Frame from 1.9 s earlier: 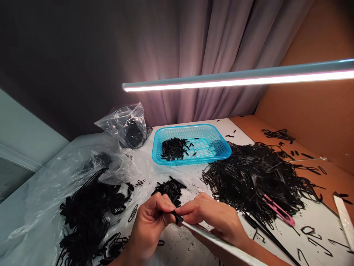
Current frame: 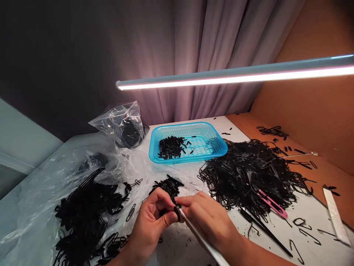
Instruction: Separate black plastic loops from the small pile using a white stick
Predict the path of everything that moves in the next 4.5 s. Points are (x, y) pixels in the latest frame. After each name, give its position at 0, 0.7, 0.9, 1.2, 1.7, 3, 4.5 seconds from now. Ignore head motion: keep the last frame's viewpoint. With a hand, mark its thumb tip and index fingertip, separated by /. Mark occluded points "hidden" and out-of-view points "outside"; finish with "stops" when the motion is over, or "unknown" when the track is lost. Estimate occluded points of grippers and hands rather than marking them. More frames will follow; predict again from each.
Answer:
white stick: (205, 242) (234, 241) (228, 241) (226, 242) (231, 242) (223, 196) (219, 243)
left hand: (178, 213)/(169, 209) (174, 209)/(166, 212) (175, 209)/(166, 212) (174, 208)/(166, 212) (174, 209)/(166, 212) (153, 183)/(153, 188) (167, 196)/(167, 197)
right hand: (188, 216)/(187, 221) (187, 222)/(187, 221) (189, 225)/(186, 221) (189, 224)/(186, 223) (188, 223)/(188, 222) (190, 191)/(198, 196) (178, 214)/(178, 217)

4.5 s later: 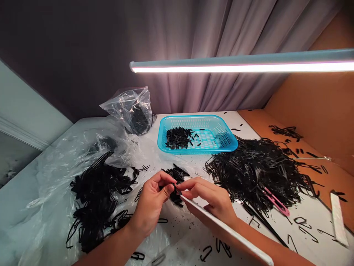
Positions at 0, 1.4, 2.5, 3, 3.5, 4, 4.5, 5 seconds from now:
white stick: (226, 229) (209, 225) (218, 224) (231, 219) (237, 221) (209, 229) (219, 190) (208, 203)
left hand: (175, 183)/(175, 184) (176, 185)/(174, 186) (175, 186)/(172, 189) (175, 187)/(169, 193) (173, 185)/(170, 190) (175, 188)/(173, 191) (163, 176)/(160, 179) (167, 177)/(172, 175)
right hand: (186, 200)/(186, 203) (188, 195)/(185, 199) (184, 200)/(185, 202) (194, 183)/(193, 188) (191, 193)/(195, 198) (189, 193)/(185, 199) (193, 179)/(197, 184) (189, 180)/(183, 178)

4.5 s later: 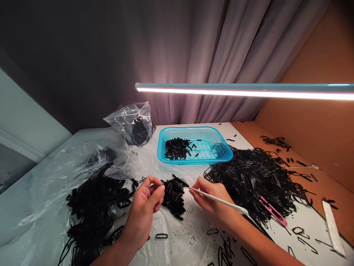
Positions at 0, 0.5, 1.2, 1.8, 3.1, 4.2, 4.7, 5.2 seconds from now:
white stick: (218, 200) (209, 215) (218, 230) (224, 235) (222, 234) (220, 207) (213, 201) (219, 185)
black plastic loop piece: hidden hidden (175, 198) (174, 204) (175, 206) hidden hidden hidden
left hand: (164, 187)/(161, 190) (168, 188)/(173, 186) (174, 198)/(174, 191) (177, 200)/(170, 200) (177, 201)/(171, 203) (168, 181)/(172, 183) (191, 137)/(188, 140) (178, 192)/(182, 195)
right hand: (193, 190)/(197, 195) (189, 191)/(183, 189) (184, 209)/(188, 212) (184, 215)/(184, 216) (185, 215)/(184, 215) (193, 195)/(195, 197) (195, 195)/(195, 197) (194, 187)/(197, 191)

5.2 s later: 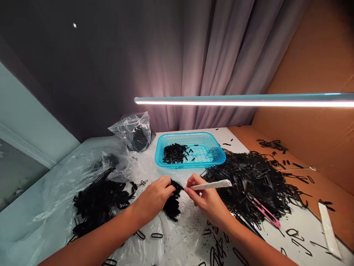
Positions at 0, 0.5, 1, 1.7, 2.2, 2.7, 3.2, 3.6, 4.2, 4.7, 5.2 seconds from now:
white stick: (209, 185) (217, 200) (210, 211) (195, 223) (188, 226) (203, 222) (188, 225) (202, 223) (196, 226) (194, 227) (184, 226)
black plastic loop piece: hidden (170, 192) (169, 199) (169, 202) (168, 202) (167, 202) (169, 202) (168, 201) stops
left hand: (173, 193)/(176, 196) (167, 191)/(174, 188) (168, 196)/(169, 195) (170, 197)/(167, 200) (170, 196)/(165, 200) stops
right hand: (186, 187)/(189, 191) (184, 192)/(187, 196) (181, 199)/(181, 193) (177, 211)/(173, 206) (175, 212)/(171, 209) (176, 210)/(179, 212) (177, 211)/(172, 212) (183, 204)/(182, 204) (178, 213)/(175, 211) (177, 211)/(174, 211) (179, 209)/(175, 212)

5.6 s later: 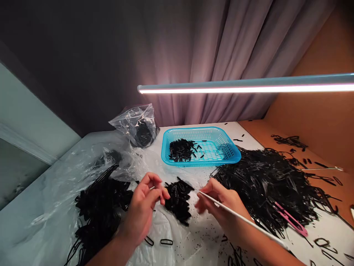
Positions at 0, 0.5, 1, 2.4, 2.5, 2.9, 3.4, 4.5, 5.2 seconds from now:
white stick: (242, 219) (232, 215) (240, 228) (202, 241) (208, 241) (215, 242) (212, 242) (229, 210) (234, 219)
black plastic loop piece: hidden hidden (175, 200) (182, 211) (183, 212) (180, 212) (180, 212) hidden hidden
left hand: (163, 189)/(161, 186) (165, 204)/(167, 200) (176, 201)/(179, 200) (183, 209)/(173, 212) (182, 209)/(175, 212) (176, 205)/(172, 210) (177, 204)/(173, 210) (168, 189)/(171, 191) (174, 197)/(173, 200)
right hand: (199, 196)/(202, 202) (197, 198)/(202, 204) (196, 203)/(199, 206) (195, 223)/(188, 225) (197, 220)/(190, 220) (195, 223)/(195, 226) (193, 221)/(195, 227) (197, 204)/(201, 208) (193, 204)/(197, 208)

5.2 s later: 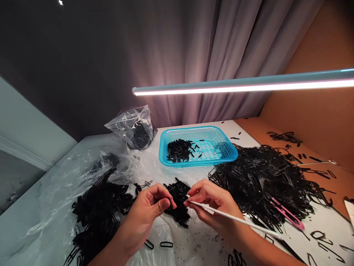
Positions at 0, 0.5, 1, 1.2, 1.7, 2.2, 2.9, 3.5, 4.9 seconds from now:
white stick: (232, 218) (214, 243) (214, 244) (200, 245) (230, 241) (219, 243) (233, 219) (200, 212) (211, 234)
black plastic loop piece: (170, 204) (177, 212) (178, 214) (178, 211) (177, 213) (180, 215) hidden hidden hidden
black plastic loop piece: hidden hidden hidden hidden hidden hidden hidden (177, 191) (176, 206)
left hand: (173, 198)/(172, 201) (178, 208)/(173, 206) (180, 208)/(173, 208) (180, 207)/(172, 208) (178, 206)/(170, 213) (180, 208)/(171, 216) (177, 209)/(171, 209) (169, 189)/(174, 184) (176, 200)/(174, 207)
right hand: (191, 205)/(195, 208) (191, 225)/(190, 224) (190, 223)/(189, 224) (191, 223)/(184, 226) (190, 225)/(192, 224) (191, 224)/(190, 224) (195, 197)/(196, 201) (181, 198)/(183, 200) (187, 218)/(186, 216)

